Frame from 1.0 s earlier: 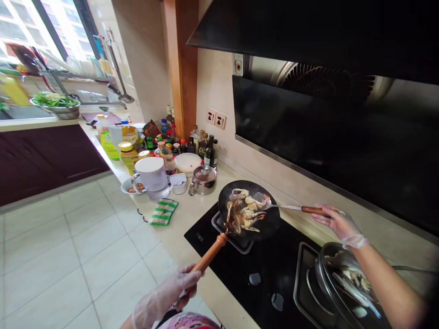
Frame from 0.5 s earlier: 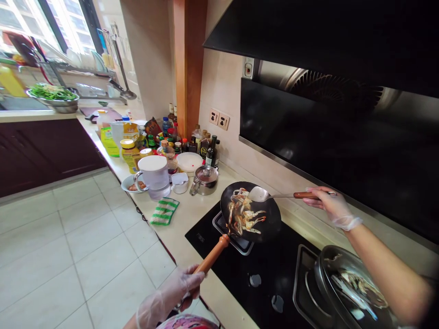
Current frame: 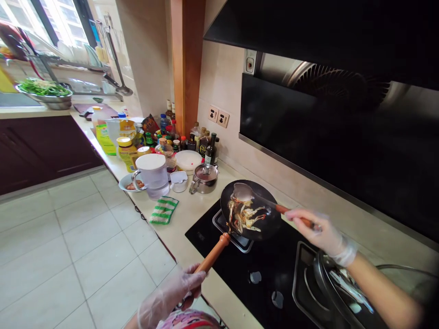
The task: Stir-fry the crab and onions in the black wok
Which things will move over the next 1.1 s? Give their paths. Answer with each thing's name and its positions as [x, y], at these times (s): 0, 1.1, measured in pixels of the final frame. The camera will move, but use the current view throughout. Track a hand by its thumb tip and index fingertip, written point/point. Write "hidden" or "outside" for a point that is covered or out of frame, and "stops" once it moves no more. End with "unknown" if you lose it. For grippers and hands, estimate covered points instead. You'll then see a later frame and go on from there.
metal spatula with wooden handle: [266, 201] [276, 204]

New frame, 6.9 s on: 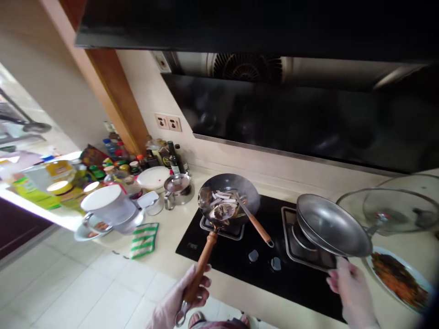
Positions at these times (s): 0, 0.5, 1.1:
metal spatula with wooden handle: [250, 217] [250, 211] [261, 220]
left hand: [198, 263]/[209, 270] [205, 263]/[201, 269] [209, 258]/[203, 262]
right hand: [334, 250]/[336, 257] [260, 230]/[259, 222] [268, 245]/[270, 240]

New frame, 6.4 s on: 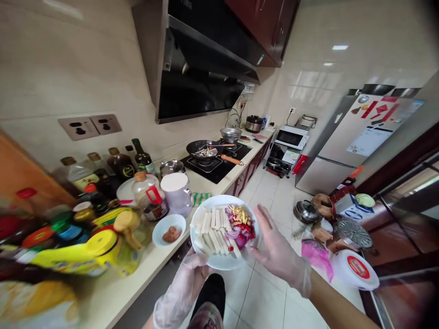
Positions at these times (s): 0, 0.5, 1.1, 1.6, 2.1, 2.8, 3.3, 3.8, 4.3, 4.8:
white plate of rice cake sticks: [179, 233] [225, 157] [215, 138] [212, 141] [213, 141] [215, 140] [216, 137] [214, 139] [212, 142] [211, 142]
sliced red onion, ginger and chili: [190, 219] [230, 150] [210, 135] [208, 131] hidden hidden hidden [212, 130] stops
right hand: [249, 244]/[252, 208] [228, 160]/[222, 150] [212, 141]/[206, 139] [208, 135]/[203, 134] [214, 143]/[215, 143] [211, 144]/[208, 146] [208, 140]/[208, 143] [216, 144]/[216, 146] [218, 148]/[212, 148] [218, 146]/[218, 149]

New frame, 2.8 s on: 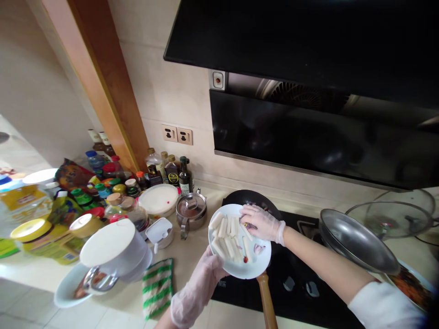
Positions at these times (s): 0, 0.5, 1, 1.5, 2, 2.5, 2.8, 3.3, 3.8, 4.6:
white plate of rice cake sticks: [239, 241] [240, 239] [237, 236] [234, 233] [235, 231] [235, 231] [235, 235] [234, 239] [235, 239] [220, 255]
right hand: [248, 227]/[241, 227] [253, 217]/[252, 220] [257, 240]/[254, 243] [243, 253]/[237, 238] [251, 248]/[249, 253] [255, 249]/[254, 250] [257, 214]/[254, 213] [250, 223]/[246, 222] [244, 256]/[236, 249] [254, 215]/[250, 216]

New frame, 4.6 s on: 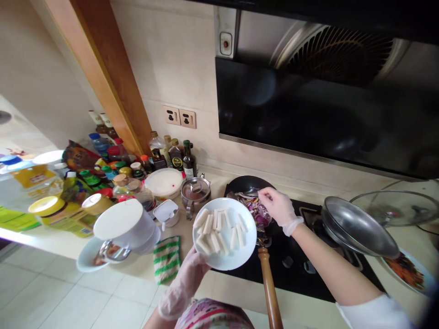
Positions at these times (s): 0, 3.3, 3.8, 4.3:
white plate of rice cake sticks: [224, 234] [196, 251] stops
small white seasoning box: [166, 214] hidden [233, 267] [235, 264]
small white seasoning spoon: [163, 226] hidden [236, 284] [241, 275]
right hand: [259, 199]/[255, 200] [225, 295]/[224, 270] [236, 289]/[232, 284] [242, 281]/[239, 276]

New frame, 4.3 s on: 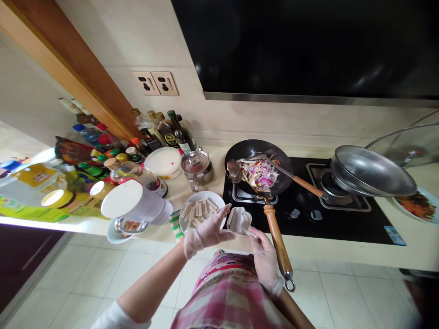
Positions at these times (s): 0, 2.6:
small white seasoning spoon: [246, 229] [271, 162]
right hand: [250, 234]/[248, 231] [297, 166]/[294, 168]

